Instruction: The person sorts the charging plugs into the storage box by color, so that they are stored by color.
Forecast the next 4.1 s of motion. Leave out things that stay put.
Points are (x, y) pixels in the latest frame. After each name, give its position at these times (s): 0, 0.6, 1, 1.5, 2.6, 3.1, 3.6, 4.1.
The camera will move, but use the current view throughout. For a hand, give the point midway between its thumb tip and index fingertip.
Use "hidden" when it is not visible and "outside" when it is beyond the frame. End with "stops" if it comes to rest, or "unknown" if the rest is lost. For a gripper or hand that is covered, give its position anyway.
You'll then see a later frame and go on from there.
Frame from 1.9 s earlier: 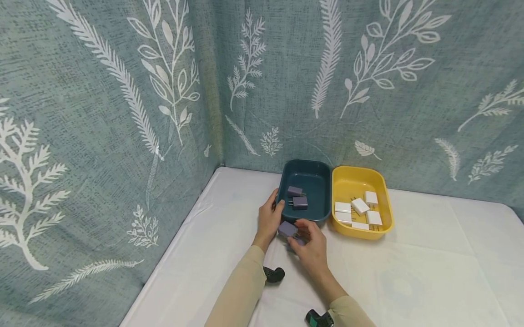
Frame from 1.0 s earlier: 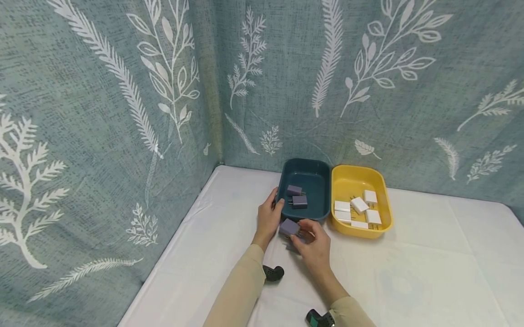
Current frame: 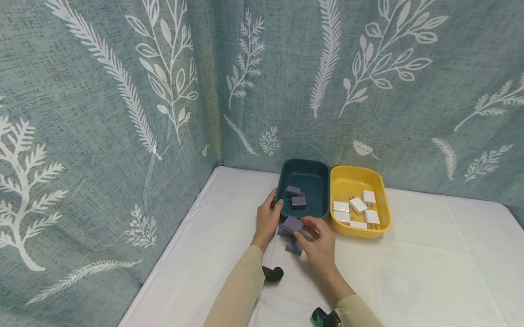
purple charging plug: (292, 224) (300, 216) (305, 211) (308, 203) (292, 209) stops
right hand: (287, 224) (295, 217) (299, 213) (301, 205) (302, 208) (299, 213) (297, 220) (294, 225)

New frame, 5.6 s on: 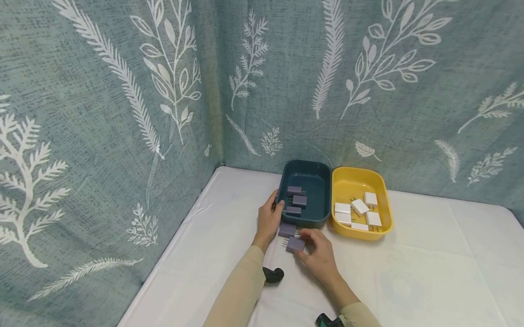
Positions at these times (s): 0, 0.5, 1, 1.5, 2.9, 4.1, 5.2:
purple charging plug: (296, 244) (294, 246) (295, 244) (295, 243) (299, 235) (308, 219) (311, 211)
right hand: (286, 239) (286, 240) (287, 238) (288, 238) (293, 232) (303, 216) (305, 207)

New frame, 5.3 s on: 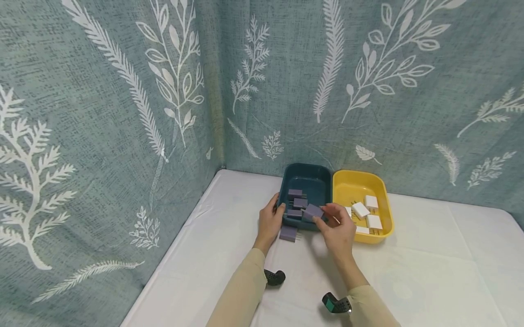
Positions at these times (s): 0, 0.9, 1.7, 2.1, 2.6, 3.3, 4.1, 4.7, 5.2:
right hand: (307, 209) (310, 203) (310, 208) (309, 210) (306, 212) (297, 221) (290, 228) (286, 232) (283, 234)

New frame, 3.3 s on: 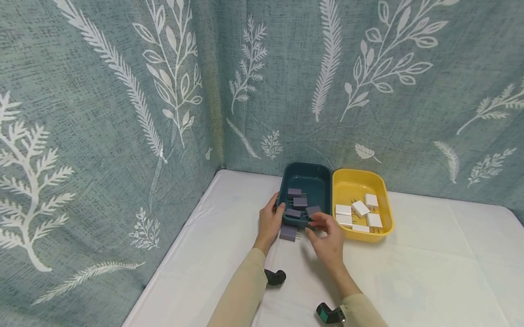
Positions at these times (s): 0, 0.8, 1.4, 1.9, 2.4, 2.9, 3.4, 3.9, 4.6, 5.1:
right hand: (297, 220) (290, 227) (286, 231) (283, 233) (281, 234) (276, 232) (277, 232) (279, 231) (281, 229) (286, 230)

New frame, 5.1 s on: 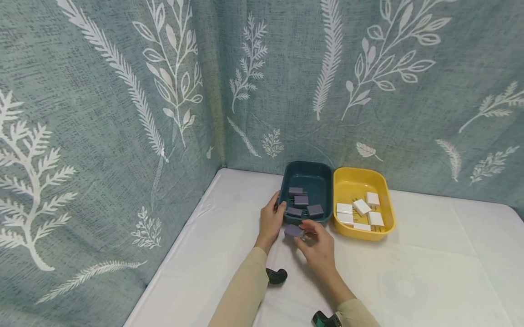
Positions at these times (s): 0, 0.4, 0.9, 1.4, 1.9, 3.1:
purple charging plug: (294, 232) (300, 227) (303, 217) (312, 207) (318, 199) (323, 187)
right hand: (288, 228) (294, 224) (297, 215) (306, 204) (313, 195) (317, 184)

